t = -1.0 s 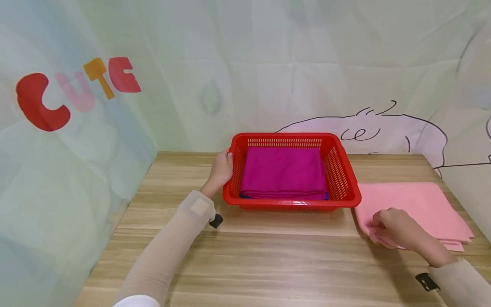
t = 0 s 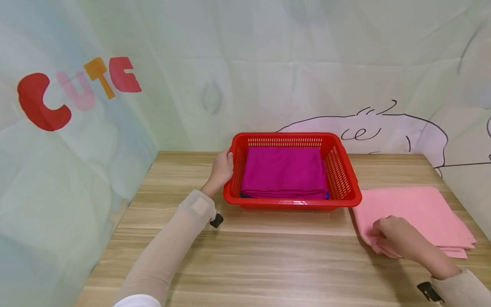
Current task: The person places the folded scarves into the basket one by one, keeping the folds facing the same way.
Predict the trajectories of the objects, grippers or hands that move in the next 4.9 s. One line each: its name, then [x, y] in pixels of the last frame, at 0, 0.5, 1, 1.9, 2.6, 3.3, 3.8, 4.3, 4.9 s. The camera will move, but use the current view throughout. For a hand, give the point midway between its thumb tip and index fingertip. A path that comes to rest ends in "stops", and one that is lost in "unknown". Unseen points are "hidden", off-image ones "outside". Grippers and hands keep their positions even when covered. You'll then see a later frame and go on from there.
folded pink scarf: [410, 219] [411, 224] [411, 231] [410, 236] [406, 243] [404, 247] [402, 250] [399, 253] [398, 254]
right hand: [368, 238] [367, 247] [369, 257] [369, 265] [367, 271] [360, 275] [355, 277] [351, 277] [348, 277]

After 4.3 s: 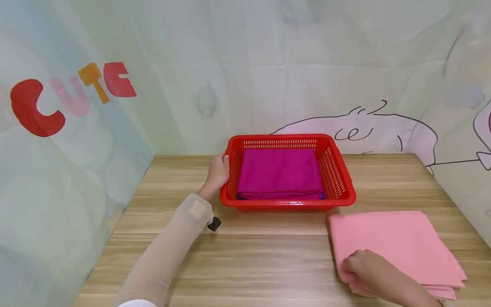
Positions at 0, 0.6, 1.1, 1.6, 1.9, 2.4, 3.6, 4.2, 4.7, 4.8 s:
folded pink scarf: [394, 250] [392, 251] [390, 253] [387, 255] [384, 256] [382, 257] [369, 260] [363, 261] [360, 261] [359, 262]
right hand: [348, 275] [345, 276] [339, 277] [336, 278] [332, 278] [329, 279] [315, 280] [309, 280] [304, 283] [303, 283]

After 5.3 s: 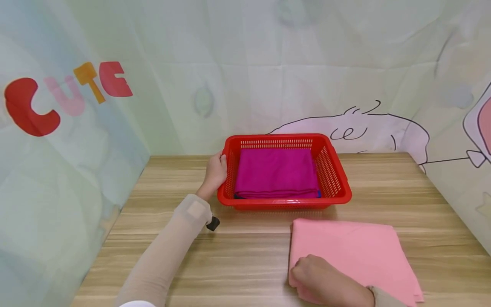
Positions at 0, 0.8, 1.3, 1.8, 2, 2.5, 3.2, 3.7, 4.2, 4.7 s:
folded pink scarf: [351, 259] [342, 261] [337, 262] [332, 263] [330, 263] [325, 264] stops
left hand: [218, 155] [218, 155] [218, 155] [219, 155] [218, 155] [218, 155] [216, 153] [214, 154] [210, 160] [203, 170]
right hand: [296, 282] [285, 287] [281, 289] [276, 295] [274, 296] [268, 297] [268, 299] [280, 290] [287, 267] [308, 251]

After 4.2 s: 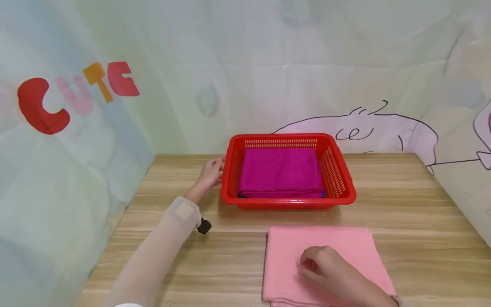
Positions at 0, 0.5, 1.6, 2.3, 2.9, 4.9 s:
left hand: [214, 159] [208, 169] [216, 200] [232, 214] [246, 229] [265, 244]
right hand: [290, 267] [312, 252] [358, 242] [360, 255] [362, 256] [359, 261]

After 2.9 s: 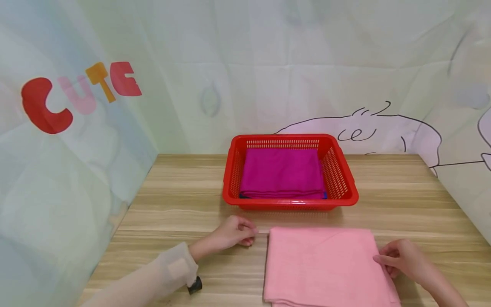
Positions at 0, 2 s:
left hand: [247, 229] [266, 245]

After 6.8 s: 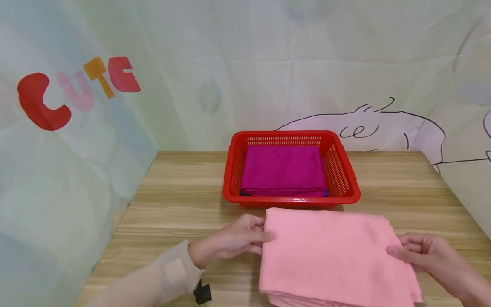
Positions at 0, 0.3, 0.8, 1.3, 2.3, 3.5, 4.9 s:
folded pink scarf: [335, 256] [333, 253] [331, 248] [327, 241] [318, 223] [310, 201] [302, 178]
left hand: [268, 232] [265, 230] [262, 226] [259, 220] [252, 202] [244, 182] [241, 162]

